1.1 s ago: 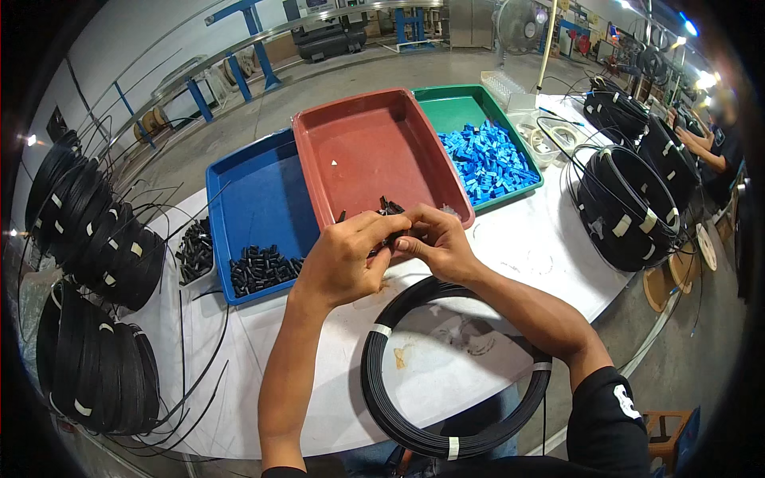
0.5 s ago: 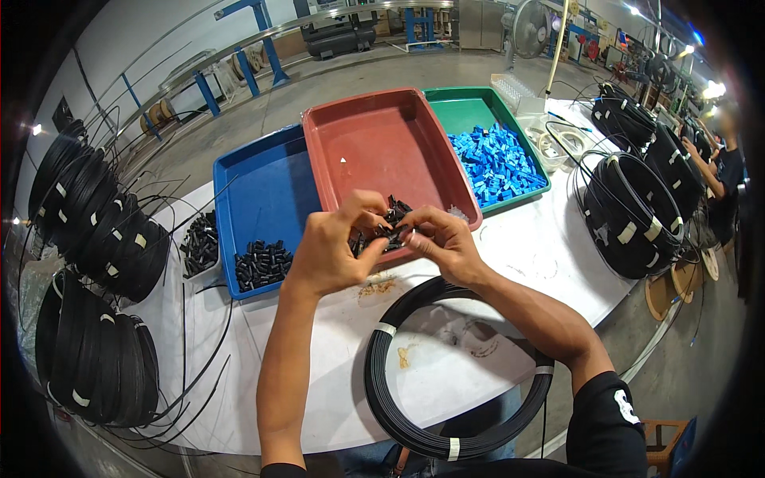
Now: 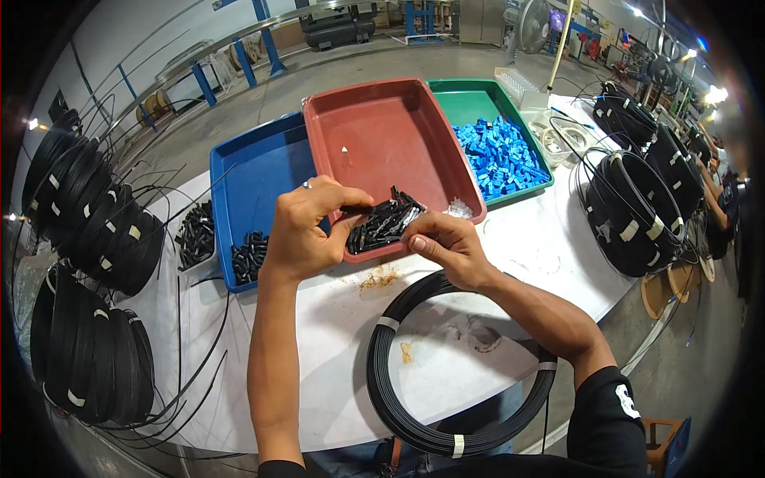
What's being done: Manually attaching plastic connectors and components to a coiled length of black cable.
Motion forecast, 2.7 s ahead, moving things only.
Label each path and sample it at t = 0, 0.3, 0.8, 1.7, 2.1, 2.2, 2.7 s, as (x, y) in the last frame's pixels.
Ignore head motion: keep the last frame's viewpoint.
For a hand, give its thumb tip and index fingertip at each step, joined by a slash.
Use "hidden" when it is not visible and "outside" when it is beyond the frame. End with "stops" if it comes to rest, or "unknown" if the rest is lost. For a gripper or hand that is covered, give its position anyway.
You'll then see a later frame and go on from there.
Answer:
small black plastic connector: (356, 210) (365, 218) (384, 224) (391, 225) stops
left hand: (355, 215)/(366, 203) (361, 223)/(374, 210) (374, 228)/(388, 218) (377, 235)/(401, 226) (389, 245)/(397, 221) (388, 245)/(395, 219) (397, 242)/(394, 205)
right hand: (414, 243)/(405, 239) (412, 239)/(408, 234) (418, 240)/(408, 229) (411, 237)/(406, 235) (417, 241)/(414, 233) (416, 242)/(412, 231) (421, 239)/(419, 227)

